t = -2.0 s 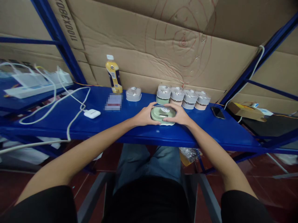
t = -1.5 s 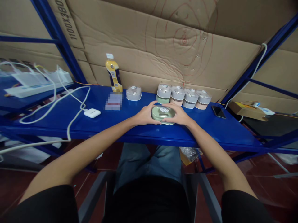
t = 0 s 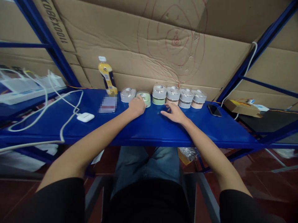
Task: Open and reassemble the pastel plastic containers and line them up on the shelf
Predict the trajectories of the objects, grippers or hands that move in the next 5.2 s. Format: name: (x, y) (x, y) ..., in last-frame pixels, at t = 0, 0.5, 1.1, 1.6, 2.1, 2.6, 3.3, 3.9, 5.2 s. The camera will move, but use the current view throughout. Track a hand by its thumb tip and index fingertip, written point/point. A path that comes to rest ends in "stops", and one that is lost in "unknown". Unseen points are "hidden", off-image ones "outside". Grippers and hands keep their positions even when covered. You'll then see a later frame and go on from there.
gray oval container: (128, 95) (132, 95) (154, 105) (161, 115) (162, 114) (149, 105) (162, 115) (163, 115) (158, 108)
left hand: (146, 105)/(140, 97) (136, 95)/(126, 86) (150, 113)/(149, 94) (161, 126)/(159, 103) (159, 119)/(160, 115) (150, 111)/(148, 106) (162, 125)/(159, 99) (161, 126)/(162, 99) (155, 116)/(154, 99)
right hand: (160, 113)/(162, 106) (160, 112)/(162, 107) (160, 112)/(164, 95) (158, 121)/(158, 104) (173, 104)/(176, 99) (174, 113)/(176, 105) (161, 121)/(156, 107) (160, 122)/(156, 107) (174, 98)/(173, 104)

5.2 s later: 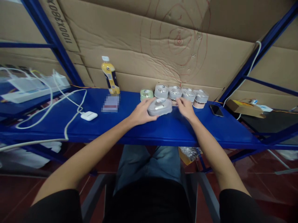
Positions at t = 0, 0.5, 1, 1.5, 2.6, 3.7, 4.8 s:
green oval container: (146, 95) (146, 95) (145, 99) (129, 97) stops
gray oval container: (160, 107) (147, 88) (142, 89) (129, 88) stops
gray oval container: (162, 91) (162, 91) (157, 91) (143, 89) stops
green oval container: (161, 101) (161, 101) (156, 100) (143, 99) stops
gray oval container: (175, 92) (175, 92) (170, 92) (157, 91) stops
peach oval container: (174, 102) (174, 102) (170, 102) (157, 101) stops
gray oval container: (189, 94) (189, 94) (184, 94) (171, 93) stops
gray oval container: (186, 104) (186, 104) (183, 104) (170, 103) stops
gray oval container: (201, 96) (199, 96) (197, 96) (184, 94) (161, 113) (144, 107) (162, 115)
peach oval container: (199, 105) (197, 105) (194, 104) (181, 103) (183, 100) stops
left hand: (157, 116)/(156, 98) (153, 89)/(141, 83) (141, 86)/(137, 86) (124, 84)/(122, 86) (160, 124)/(161, 104) (144, 111)/(141, 109) (163, 125)/(160, 101)
right hand: (176, 98)/(174, 103) (208, 94)/(210, 93) unknown

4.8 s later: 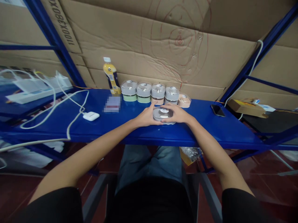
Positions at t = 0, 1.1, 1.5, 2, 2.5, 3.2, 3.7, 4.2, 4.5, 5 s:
gray oval container: (163, 115) (200, 106) (193, 100) (197, 101) stops
peach oval container: (184, 100) (184, 100) (184, 100) (188, 110) (160, 115) (157, 109) (157, 109) (161, 113) stops
left hand: (164, 125)/(161, 101) (162, 124)/(162, 110) (162, 123)/(162, 112) (162, 123)/(162, 111) (161, 127)/(160, 104) (155, 115)/(155, 111) (157, 116)/(155, 104) (162, 123)/(160, 103) (162, 122)/(159, 105) (160, 123)/(157, 107)
right hand: (161, 122)/(158, 107) (199, 105)/(208, 105) (190, 103)/(192, 96) (181, 105)/(189, 102) (157, 124)/(156, 106) (173, 108)/(175, 102) (171, 110)/(172, 98) (158, 121)/(154, 106) (157, 121)/(155, 106) (161, 122)/(160, 106)

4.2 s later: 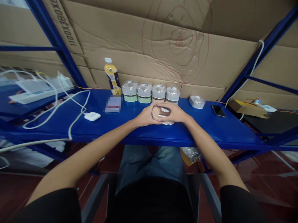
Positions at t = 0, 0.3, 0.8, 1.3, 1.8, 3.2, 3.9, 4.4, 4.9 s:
gray oval container: (173, 93) (173, 93) (173, 93) (173, 93) (172, 93) (160, 114) (148, 106) (159, 112) (160, 114)
peach oval container: (162, 113) (161, 113) (161, 114) (186, 109) hidden (186, 101) stops
left hand: (162, 123)/(161, 103) (162, 123)/(160, 105) (160, 123)/(157, 107) (158, 118)/(156, 110) (158, 118)/(157, 110) (159, 122)/(160, 108) (147, 109)/(145, 106) (159, 121)/(156, 101) (160, 124)/(158, 100)
right hand: (158, 121)/(155, 106) (158, 121)/(156, 106) (161, 122)/(161, 106) (185, 114)/(192, 107) (174, 97)/(181, 94) (166, 107)/(167, 98) (171, 102)/(172, 98) (158, 118)/(156, 105) (158, 119)/(153, 107)

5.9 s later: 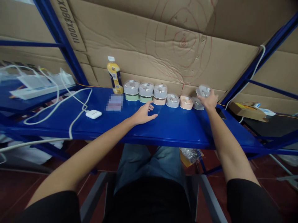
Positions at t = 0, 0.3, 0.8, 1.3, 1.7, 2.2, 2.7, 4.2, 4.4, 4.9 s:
gray oval container: (203, 92) (199, 96) stops
gray oval container: (173, 100) (173, 100) (172, 102) (162, 114) (162, 117) (155, 104) (162, 112) (164, 115) stops
left hand: (157, 116)/(155, 103) (158, 116)/(155, 104) (157, 117)/(155, 105) (159, 124)/(157, 103) (159, 124)/(161, 111) (153, 110)/(151, 107) (159, 120)/(158, 104) (157, 119)/(156, 106) stops
right hand: (197, 97)/(209, 90) (195, 98)/(207, 94) (165, 110)/(169, 101) (161, 120)/(161, 105) (170, 111)/(171, 100) (176, 105)/(179, 97) (168, 115)/(167, 98) (162, 122)/(162, 108) (164, 121)/(163, 107) (167, 122)/(163, 107)

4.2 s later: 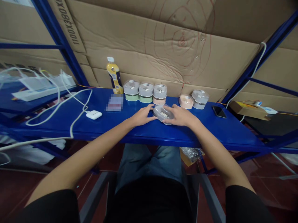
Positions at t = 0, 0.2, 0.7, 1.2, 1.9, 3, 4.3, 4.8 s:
gray oval container: (160, 91) (160, 91) (160, 91) (160, 91) (160, 91) (158, 90) (159, 114) (150, 103)
gray oval container: (163, 114) (163, 114) (164, 114) (164, 114) (164, 114) (173, 99) stops
left hand: (157, 118)/(156, 106) (158, 118)/(157, 106) (158, 118)/(157, 107) (158, 118)/(157, 106) (158, 117)/(156, 107) (157, 117)/(156, 107) (159, 121)/(159, 108) (150, 106)/(148, 105)
right hand: (162, 122)/(162, 107) (164, 121)/(163, 107) (167, 122)/(163, 107) (166, 122)/(163, 106) (166, 125)/(168, 108) (156, 94)/(164, 88) (167, 111)/(168, 99) (174, 107)/(176, 100)

